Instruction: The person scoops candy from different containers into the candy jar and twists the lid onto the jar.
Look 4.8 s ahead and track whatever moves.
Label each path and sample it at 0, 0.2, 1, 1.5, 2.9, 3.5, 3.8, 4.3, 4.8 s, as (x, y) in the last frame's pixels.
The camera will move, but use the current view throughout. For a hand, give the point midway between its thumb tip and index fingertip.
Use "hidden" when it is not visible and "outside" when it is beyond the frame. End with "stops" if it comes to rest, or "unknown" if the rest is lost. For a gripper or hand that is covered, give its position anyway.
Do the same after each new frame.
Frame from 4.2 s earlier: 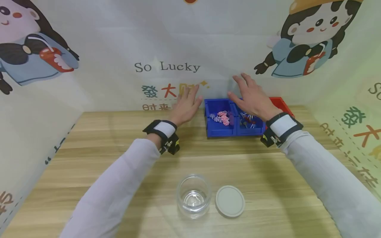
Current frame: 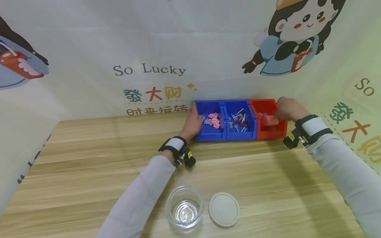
pink plastic scoop: hidden (266, 117) (261, 110) (268, 109) (209, 196) (204, 199) (202, 200) (200, 200) (200, 203)
scoopful of colorful gummy candies: hidden hidden (259, 107) (264, 107) (195, 203) (194, 203) (193, 203) (184, 213) (184, 213)
left hand: (191, 108) (192, 109) (190, 109) (189, 107) (186, 198) (184, 200) stops

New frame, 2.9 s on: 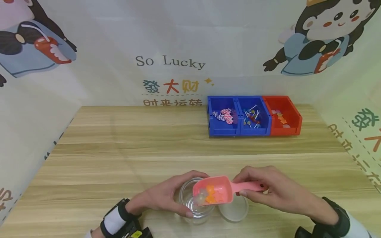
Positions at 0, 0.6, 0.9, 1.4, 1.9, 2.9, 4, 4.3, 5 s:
pink plastic scoop: (223, 190) (218, 191) (217, 191) (215, 192) (214, 194) (274, 112) (255, 123) (254, 122) (248, 115)
scoopful of colorful gummy candies: (207, 195) (206, 195) (206, 195) (197, 203) stops
scoopful of small ball lollipops: (252, 118) (252, 118) (252, 118) (252, 118) (252, 118) (252, 118) (252, 118) (252, 118) (247, 111)
left hand: (198, 189) (197, 191) (197, 191) (197, 192) (197, 192) (192, 105) (204, 103) stops
right hand: (230, 185) (222, 189) (219, 190) (218, 191) (218, 195) (272, 114) (253, 119) (252, 116) (242, 114)

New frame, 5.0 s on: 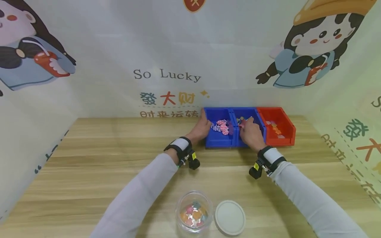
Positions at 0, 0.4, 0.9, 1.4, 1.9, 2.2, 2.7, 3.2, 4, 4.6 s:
pink plastic scoop: (243, 124) (246, 124) (245, 124) (247, 120) (253, 122) (256, 123) (254, 144) (228, 190) (219, 200) (216, 200)
scoopful of small ball lollipops: (242, 120) (243, 120) (243, 121) (242, 115) (252, 121) (255, 123) (253, 144) (223, 192) (196, 209) (194, 213)
right hand: (237, 124) (238, 126) (238, 126) (243, 127) (249, 128) (253, 130) (256, 151) (236, 185) (225, 194) (222, 200)

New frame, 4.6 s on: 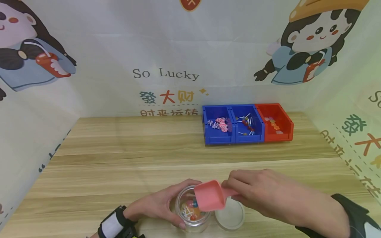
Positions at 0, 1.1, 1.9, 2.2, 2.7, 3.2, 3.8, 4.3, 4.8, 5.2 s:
pink plastic scoop: (214, 195) (230, 125) (223, 130) (220, 128) (217, 121) (217, 121) (223, 122) (232, 125) (240, 160) (226, 193)
scoopful of pink and purple swirl lollipops: (220, 124) (220, 124) (220, 124) (217, 122) (215, 118) (216, 117) (220, 120) (225, 120) (225, 154) (210, 195)
left hand: (192, 197) (187, 112) (199, 111) (201, 112) (201, 113) (200, 113) (194, 113) (180, 123) (181, 164) (189, 195)
right hand: (220, 194) (231, 125) (221, 126) (218, 126) (213, 124) (215, 124) (221, 128) (232, 134) (243, 167) (235, 191)

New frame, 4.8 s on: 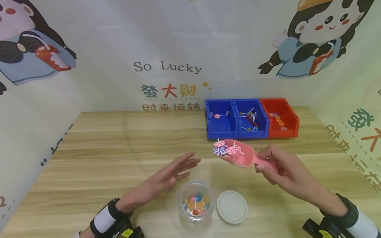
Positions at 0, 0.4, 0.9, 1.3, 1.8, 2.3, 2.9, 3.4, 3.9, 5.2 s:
pink plastic scoop: (243, 155) (228, 190) (224, 193) (221, 192) (217, 189) (216, 190) (213, 191) (220, 178) (271, 116) (282, 125)
scoopful of pink and purple swirl lollipops: (228, 150) (213, 191) (209, 196) (209, 196) (209, 194) (202, 197) (194, 204) stops
left hand: (183, 160) (192, 190) (195, 194) (194, 193) (195, 194) (195, 193) (194, 193) (191, 169) (193, 118) (198, 113)
right hand: (246, 163) (238, 186) (231, 188) (227, 185) (222, 183) (219, 184) (220, 182) (226, 171) (273, 119) (275, 132)

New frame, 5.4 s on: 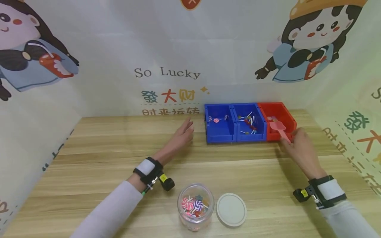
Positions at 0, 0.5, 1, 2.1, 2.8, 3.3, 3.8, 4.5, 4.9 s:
clear candy jar: (196, 207) (196, 207) (196, 207) (203, 213) (206, 222) (206, 223) (206, 223) (206, 223) (206, 214)
round white jar lid: (231, 210) (231, 210) (231, 211) (228, 192) (208, 217) (207, 218) (210, 213) (211, 216) (212, 205)
scoopful of pink and purple swirl lollipops: (193, 206) (193, 206) (193, 206) (199, 214) hidden hidden hidden hidden hidden
left hand: (188, 121) (178, 155) (189, 195) (197, 203) (202, 207) (203, 206) (204, 206) (202, 208) (207, 196)
right hand: (275, 137) (250, 163) (217, 208) (214, 189) (194, 216) (194, 227) (189, 214) (188, 226) (188, 204)

